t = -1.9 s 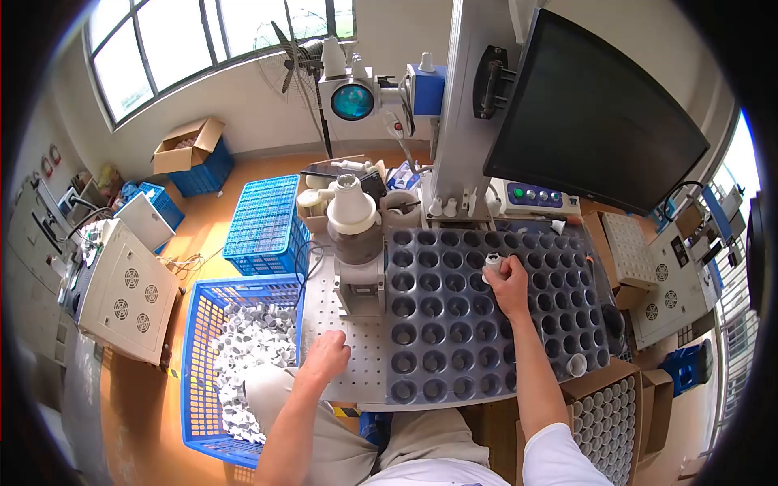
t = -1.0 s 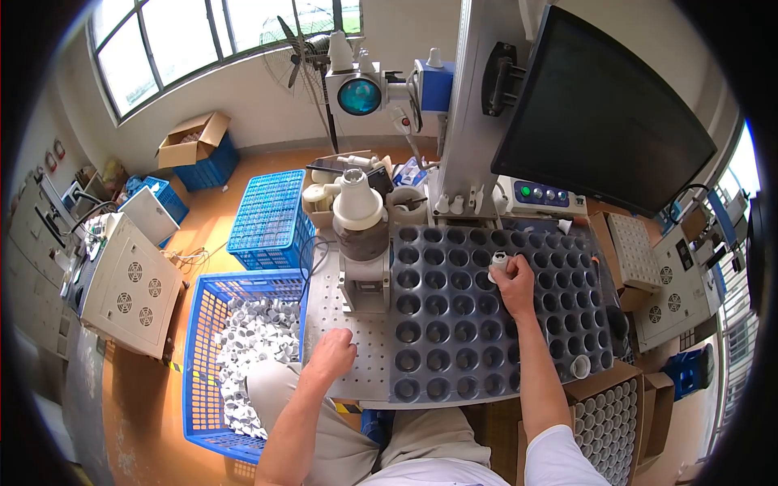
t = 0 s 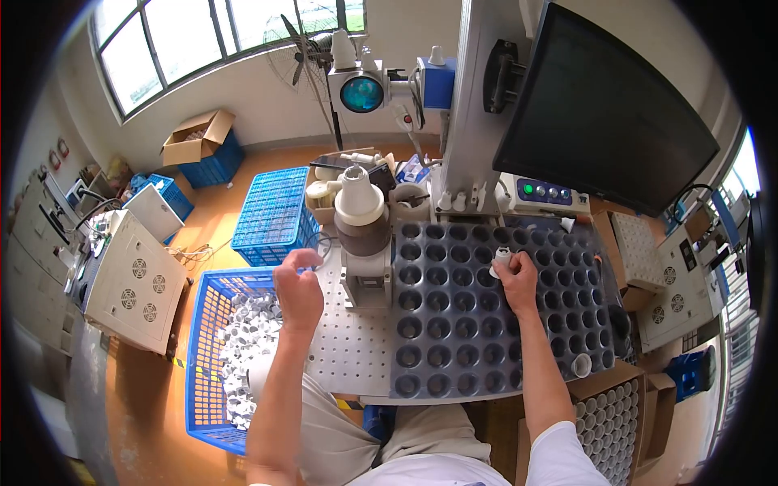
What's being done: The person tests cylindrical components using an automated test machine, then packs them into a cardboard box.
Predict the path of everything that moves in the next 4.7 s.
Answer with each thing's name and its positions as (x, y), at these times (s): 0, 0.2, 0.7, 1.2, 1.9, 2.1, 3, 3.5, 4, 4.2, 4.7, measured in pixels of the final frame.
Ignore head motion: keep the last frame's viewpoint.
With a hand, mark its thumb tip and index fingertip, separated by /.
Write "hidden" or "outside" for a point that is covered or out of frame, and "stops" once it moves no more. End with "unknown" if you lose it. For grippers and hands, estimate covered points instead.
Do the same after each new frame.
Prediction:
white conical cup: (356, 191) (365, 190) (232, 305) hidden hidden hidden hidden hidden hidden hidden hidden
white conical cup: (501, 261) (484, 229) (356, 194) (357, 188) (357, 188) (357, 188) (357, 188) (357, 188) (357, 188) (357, 188) (218, 288)
white conical cup: (582, 364) (582, 364) (582, 364) (580, 363) (488, 251) (487, 253) (487, 254) (486, 254) (488, 252) (492, 244) (357, 192)
left hand: (306, 274)/(318, 262) (332, 175)/(343, 174) (261, 311)/(262, 316) (341, 342)/(341, 343) (343, 340)/(339, 339) (352, 342)/(347, 341) (357, 343)/(352, 345) (357, 343)/(353, 344) (308, 290)/(323, 283) (301, 196)/(306, 194) (201, 281)/(207, 282)
right hand: (497, 262)/(514, 270) (481, 226)/(500, 239) (347, 201)/(370, 205) (563, 372)/(577, 341) (485, 257)/(504, 262) (483, 256)/(501, 263) (483, 256)/(500, 263) (483, 257)/(500, 263) (485, 254)/(502, 262) (490, 240)/(504, 252) (350, 196)/(379, 206)

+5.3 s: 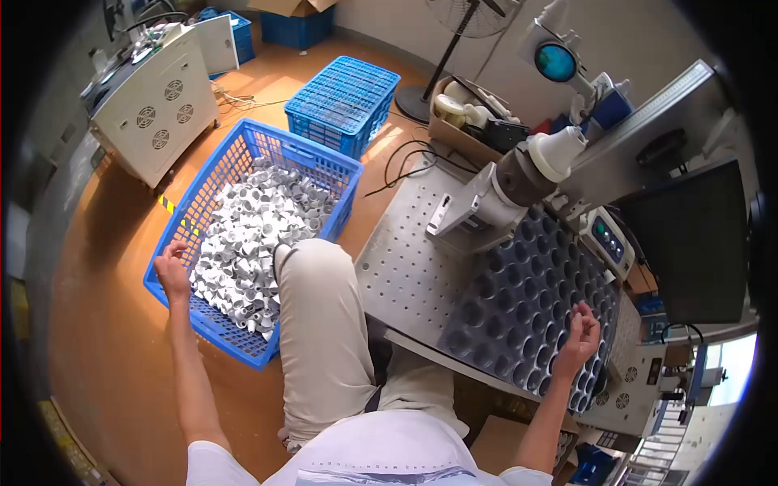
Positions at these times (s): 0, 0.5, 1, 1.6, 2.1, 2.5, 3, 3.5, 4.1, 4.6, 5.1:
left hand: (174, 253)/(185, 246) (275, 165)/(299, 146) (435, 284)/(460, 265) (557, 429)/(560, 431) (545, 434)/(543, 432) (546, 429)/(543, 429) (546, 429)/(550, 425) (556, 428)/(555, 426) (556, 429)/(557, 429) (557, 428)/(555, 427) (551, 429)/(548, 428)
right hand: (580, 317)/(578, 321) (589, 421)/(586, 425) outside outside outside outside outside outside stops

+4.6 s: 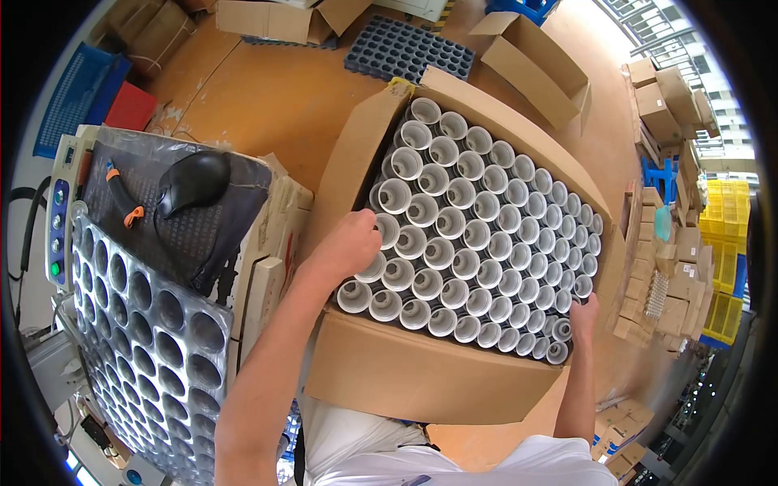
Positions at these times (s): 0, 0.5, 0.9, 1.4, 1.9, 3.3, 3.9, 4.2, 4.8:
tray of white cups: (480, 234) (482, 234) (505, 247) (494, 318) outside (153, 429) (154, 459) (157, 436) (153, 432)
white conical cup: (425, 111) (424, 111) (438, 99) hidden hidden (118, 457) (120, 464) (118, 451) (118, 451)
white conical cup: (453, 125) (452, 126) (465, 119) hidden hidden (111, 442) (112, 448) (111, 436) (111, 436)
white conical cup: (479, 140) (479, 140) (488, 138) hidden hidden (104, 425) (105, 432) (104, 422) (104, 422)
white conical cup: (502, 154) (502, 154) (510, 154) hidden hidden (97, 406) (98, 413) (97, 405) (97, 405)
white conical cup: (416, 135) (415, 135) (433, 125) hidden hidden (132, 467) (135, 475) (132, 462) (132, 462)
left hand: (364, 227)/(362, 227) (375, 223)/(373, 223) (390, 231)/(389, 232) (220, 427)/(223, 407) unknown
right hand: (575, 300)/(579, 293) (577, 304)/(580, 295) (596, 314)/(596, 307) (640, 336)/(645, 320) unknown

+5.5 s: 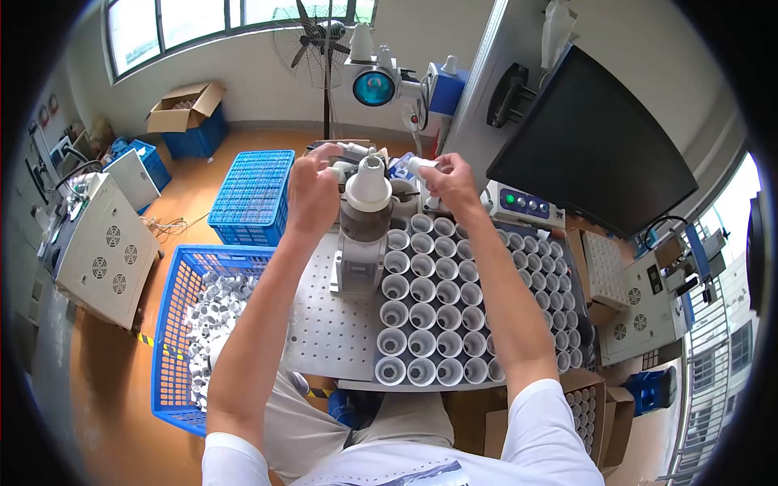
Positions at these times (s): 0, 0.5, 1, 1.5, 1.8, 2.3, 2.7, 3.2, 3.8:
white conical cup: (370, 177) (186, 289) hidden hidden hidden hidden hidden hidden hidden
white conical cup: (421, 169) (365, 181) stops
white conical cup: (421, 224) (421, 224) (421, 224) (421, 224) (421, 224) (422, 223) (445, 218) stops
left hand: (329, 181)/(342, 167) (170, 268)/(175, 272) (292, 279)/(288, 280) (300, 293)/(295, 290) (301, 293)/(297, 291) (299, 301)/(296, 301) (307, 308)/(302, 311) stops
right hand: (419, 175)/(430, 167) (356, 188)/(384, 193) (410, 227)/(418, 229) (450, 267)/(453, 269) (449, 251)/(451, 249) (411, 226)/(421, 214) (451, 212)/(452, 214) stops

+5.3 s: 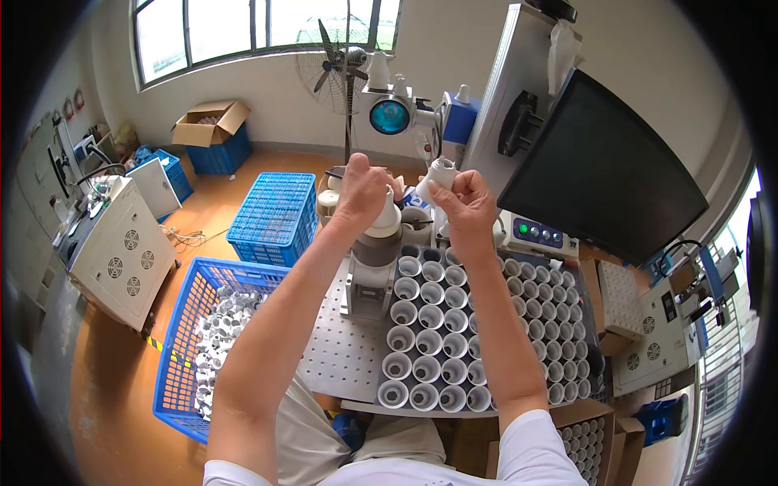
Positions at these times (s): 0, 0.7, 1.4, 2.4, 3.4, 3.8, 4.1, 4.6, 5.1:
white conical cup: (436, 181) (380, 204) (380, 204) (380, 204) (380, 204) (380, 204) (347, 195) hidden hidden
white conical cup: hidden hidden (457, 244) (462, 245) (459, 233) (470, 182) (401, 191) (379, 206) (379, 206)
left hand: (368, 175)/(363, 175) (292, 310)/(288, 307) (306, 314)/(301, 312) (304, 320)/(300, 319) (303, 229)/(305, 225) (361, 171)/(370, 170) (329, 173)/(346, 192) (287, 318)/(284, 315) (295, 321)/(291, 316)
right hand: (436, 186)/(452, 192) (435, 217)/(444, 216) (457, 245)/(465, 237) (459, 246)/(471, 252) (461, 228)/(476, 242) (477, 175)/(483, 193) (406, 192)/(420, 205) (446, 222)/(454, 223) (467, 250)/(476, 232)

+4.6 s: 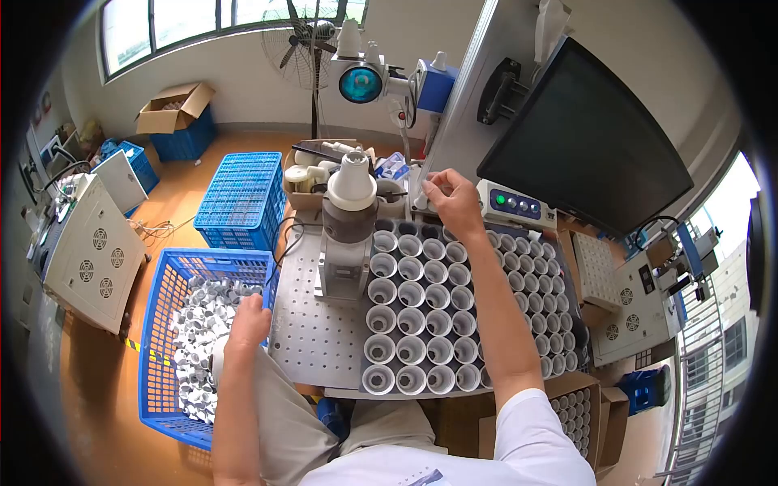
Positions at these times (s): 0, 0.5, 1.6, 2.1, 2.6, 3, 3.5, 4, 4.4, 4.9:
white conical cup: (451, 233) (453, 219) (439, 220) (439, 220) (438, 221) (438, 221) (404, 158) (353, 176) stops
white conical cup: (384, 242) (384, 242) (384, 242) (384, 242) (384, 242) (384, 242) (384, 242) (384, 242) (383, 239) (431, 218)
left hand: (259, 306)/(256, 303) (268, 308)/(263, 304) (270, 314)/(266, 314) (270, 314)/(267, 314) (268, 312)/(264, 314) (268, 311)/(266, 312) (338, 145)/(347, 162) (215, 266)/(213, 265) (288, 289)/(283, 288) (305, 300)/(301, 300)
right hand: (424, 193)/(433, 193) (446, 222)/(454, 203) (436, 224)/(448, 225) (435, 224)/(448, 226) (435, 225)/(448, 227) (435, 224)/(447, 226) (402, 164)/(420, 170) (385, 190)/(395, 190) (376, 242)/(387, 225) (438, 221)/(444, 212)

